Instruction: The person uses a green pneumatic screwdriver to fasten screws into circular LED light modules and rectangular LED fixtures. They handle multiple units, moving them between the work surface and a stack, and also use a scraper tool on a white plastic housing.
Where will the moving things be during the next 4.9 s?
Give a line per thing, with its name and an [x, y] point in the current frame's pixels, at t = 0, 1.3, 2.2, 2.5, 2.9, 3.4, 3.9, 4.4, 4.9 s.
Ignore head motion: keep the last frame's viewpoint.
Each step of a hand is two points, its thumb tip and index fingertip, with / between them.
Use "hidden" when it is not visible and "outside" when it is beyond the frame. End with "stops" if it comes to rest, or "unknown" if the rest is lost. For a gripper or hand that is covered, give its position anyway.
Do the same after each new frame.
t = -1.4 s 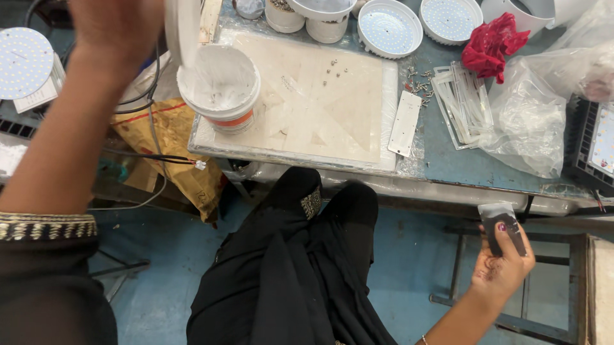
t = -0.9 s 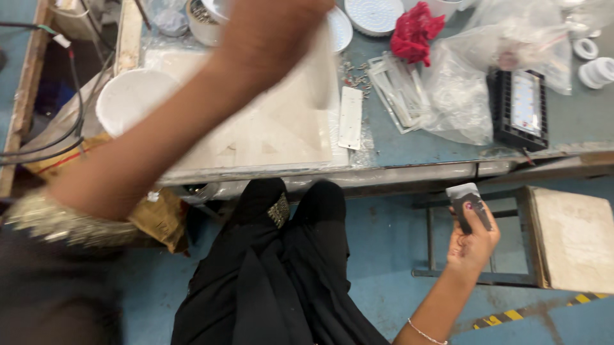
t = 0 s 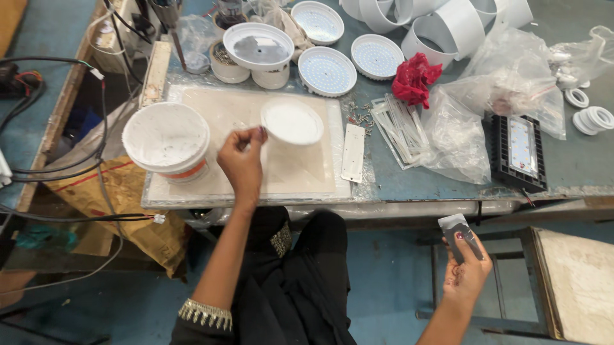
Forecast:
white plastic tub with orange label: [169, 142] [177, 151] [184, 161] [177, 155] [180, 140] [176, 130] stops
flat white round lid: [293, 123] hidden [290, 148] stops
dark grey flat scraper: [460, 237] [210, 146] [208, 160] [207, 150] [209, 122] [227, 81] [312, 30] [340, 31] [375, 85]
round white lamp housing with grey interior: [258, 45] [258, 45] [258, 45] [258, 45] [258, 45] [258, 45] [254, 43] [277, 53] [330, 133]
left hand: [259, 129]/[259, 133] [221, 179]/[164, 136] [221, 179]/[173, 143] [221, 177]/[166, 140] [220, 172]/[166, 127] [188, 167]/[144, 151] [249, 38]/[249, 65] [257, 30]/[267, 51] [279, 111]/[315, 109]
right hand: [458, 238]/[462, 229] [219, 153]/[205, 147] [205, 175]/[193, 156] [198, 165]/[204, 142] [197, 134]/[204, 115] [225, 80]/[228, 65] [304, 22]/[312, 5] [337, 24]/[346, 13] [381, 87]/[392, 82]

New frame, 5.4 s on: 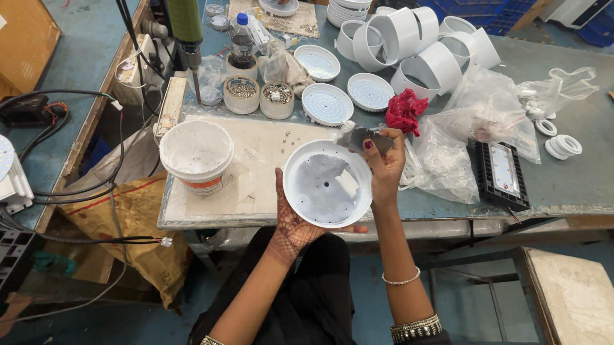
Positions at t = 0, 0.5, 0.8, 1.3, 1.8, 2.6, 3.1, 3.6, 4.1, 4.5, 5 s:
dark grey flat scraper: [366, 141] [352, 147] [349, 149] [325, 176] [293, 186] [328, 176] [316, 182] [302, 215] [323, 221] [327, 212] [322, 218]
round white lamp housing with grey interior: [327, 184] [319, 188] [318, 189] [306, 184] [302, 184] [302, 191] [304, 196] [307, 202] [306, 200] [303, 198] [298, 193]
left hand: [290, 167]/[327, 162] [275, 174]/[316, 165] [271, 177]/[314, 167] [257, 181]/[301, 168] [267, 190]/[296, 181] [285, 201]/[298, 187] [293, 200]/[294, 180] [277, 187]/[306, 188] [273, 181]/[306, 180] [283, 193]/[299, 185] [294, 200]/[286, 173]
right hand: [367, 144]/[379, 136] [356, 151]/[369, 145] [354, 152]/[366, 145] [328, 175]/[323, 160] [300, 214]/[287, 192] [329, 170]/[327, 165] [308, 187]/[307, 167] [314, 230]/[291, 219] [345, 223]/[323, 221] [326, 211]/[316, 195] [322, 224]/[316, 210]

